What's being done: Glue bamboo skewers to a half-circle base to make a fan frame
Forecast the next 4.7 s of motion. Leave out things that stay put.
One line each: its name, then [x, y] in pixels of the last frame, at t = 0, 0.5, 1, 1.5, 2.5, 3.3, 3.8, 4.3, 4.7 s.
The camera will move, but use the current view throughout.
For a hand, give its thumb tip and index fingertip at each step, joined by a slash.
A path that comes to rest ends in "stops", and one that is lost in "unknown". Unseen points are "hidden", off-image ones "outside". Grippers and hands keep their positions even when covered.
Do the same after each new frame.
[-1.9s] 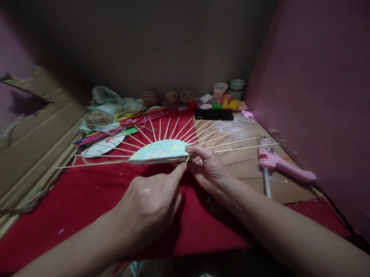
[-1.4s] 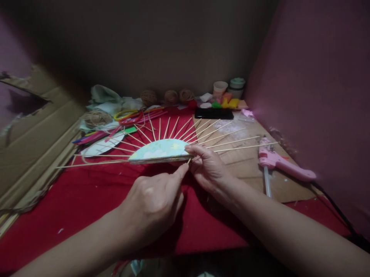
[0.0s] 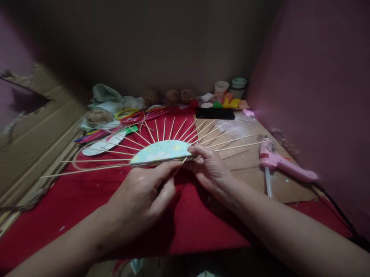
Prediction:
half-circle fan frame with skewer ribs: [162, 152] [163, 151] [163, 152] [164, 151] [167, 150] [172, 150] [169, 153] [164, 143] [170, 143]
single bamboo skewer: [177, 170] [183, 163] [179, 163] [179, 163] [172, 164] [171, 164] [169, 169] [179, 174] [172, 171]
left hand: [175, 179]/[191, 166] [175, 182]/[186, 165] [169, 186]/[182, 168] [169, 186]/[180, 169] [163, 178]/[178, 166] [159, 179]/[175, 170] [156, 188]/[177, 179] [180, 199]/[193, 187] [174, 190]/[181, 176]
right hand: [188, 149]/[190, 148] [188, 150]/[190, 148] [187, 150]/[190, 149] [188, 150]/[191, 148] [191, 148]/[190, 146] [193, 146]/[193, 144] [183, 149]/[182, 146] [179, 142]/[178, 140] [185, 141]/[183, 138]

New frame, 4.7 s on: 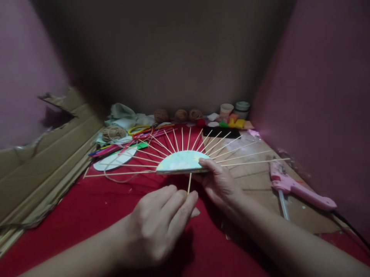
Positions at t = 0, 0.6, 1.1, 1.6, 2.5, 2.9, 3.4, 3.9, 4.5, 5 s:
half-circle fan frame with skewer ribs: [184, 161] [184, 164] [186, 163] [186, 163] [187, 165] [188, 163] [187, 162] [191, 160] stops
single bamboo skewer: [188, 191] [188, 187] [186, 189] [184, 184] [182, 185] [184, 184] [183, 183] [184, 189] [184, 185] [182, 184]
left hand: [191, 213]/[199, 198] [189, 205]/[196, 191] [187, 210]/[194, 200] [185, 201]/[191, 190] [184, 201]/[189, 192] [187, 200]/[191, 193] [187, 199]/[192, 192] [189, 213]/[194, 199] [187, 205]/[192, 193] [186, 201]/[189, 189]

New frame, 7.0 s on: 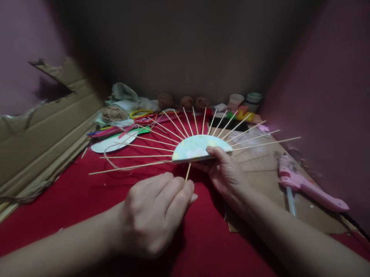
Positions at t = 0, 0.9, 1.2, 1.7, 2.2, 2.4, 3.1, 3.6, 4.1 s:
half-circle fan frame with skewer ribs: [201, 147] [202, 147] [203, 149] [205, 148] [205, 149] [206, 149] [205, 150] [208, 149] [209, 150]
single bamboo skewer: [187, 178] [184, 170] [189, 175] [191, 183] [189, 178] [187, 176] [186, 182] stops
left hand: [189, 195]/[194, 184] [189, 186]/[192, 177] [194, 191]/[195, 187] [195, 208]/[198, 196] [194, 199]/[198, 189] [193, 198]/[196, 188] [193, 203]/[194, 194] [192, 200]/[193, 195] [193, 199]/[194, 191]
right hand: [207, 147]/[209, 143] [209, 148]/[210, 145] [205, 145]/[206, 146] [201, 147]/[201, 148] [201, 148]/[201, 149] [200, 150]/[199, 151] [201, 152]/[200, 151] [204, 150]/[204, 150] [204, 151]/[204, 152]

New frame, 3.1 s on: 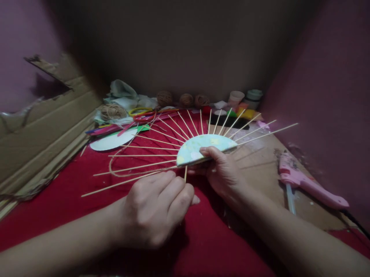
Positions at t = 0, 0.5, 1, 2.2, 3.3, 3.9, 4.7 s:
half-circle fan frame with skewer ribs: [204, 148] [207, 146] [208, 147] [208, 147] [210, 147] stops
left hand: [192, 201]/[193, 191] [191, 197]/[191, 192] [191, 196]/[192, 188] [191, 196]/[192, 191] [188, 195]/[189, 192] [186, 198]/[188, 196] [186, 193]/[188, 192]
right hand: [200, 149]/[199, 149] [203, 147]/[203, 147] [203, 149]/[203, 150] [204, 149]/[206, 150] [206, 147]/[207, 148] stops

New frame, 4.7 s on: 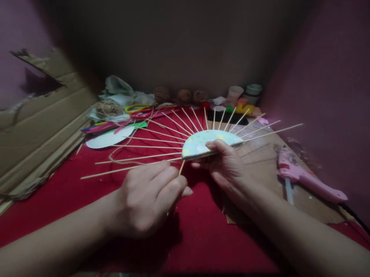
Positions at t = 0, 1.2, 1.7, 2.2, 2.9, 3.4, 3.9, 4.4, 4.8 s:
single bamboo skewer: [180, 173] [182, 174] [181, 178] [184, 177] [187, 180] [182, 177] stops
left hand: [184, 190]/[186, 189] [184, 192]/[188, 189] [186, 194]/[186, 192] [190, 196]/[188, 193] [192, 208]/[190, 202] [189, 200]/[187, 196] [190, 198]/[187, 196] [187, 200]/[184, 201] [188, 200]/[187, 196]

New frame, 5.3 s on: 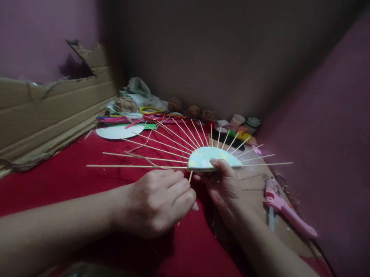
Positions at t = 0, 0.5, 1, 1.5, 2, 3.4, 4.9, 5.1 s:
half-circle fan frame with skewer ribs: [213, 158] [214, 156] [215, 156] [213, 157] [211, 157] [212, 156] [188, 134] [189, 137]
single bamboo skewer: [190, 181] [189, 181] [190, 179] [189, 179] [188, 186] [211, 165] [245, 171] [240, 170]
left hand: [194, 204]/[187, 206] [188, 201]/[189, 201] [190, 196]/[192, 197] [189, 195]/[192, 197] [193, 208]/[195, 199] [207, 177]/[200, 178] [182, 135]/[179, 132] [183, 137]/[181, 132]
right hand: [210, 160]/[210, 158] [212, 158]/[212, 156] [211, 159]/[212, 157] [209, 159]/[209, 158] [207, 157]/[203, 158] [211, 156]/[212, 162] [230, 167]/[232, 158] [228, 164]/[228, 161]

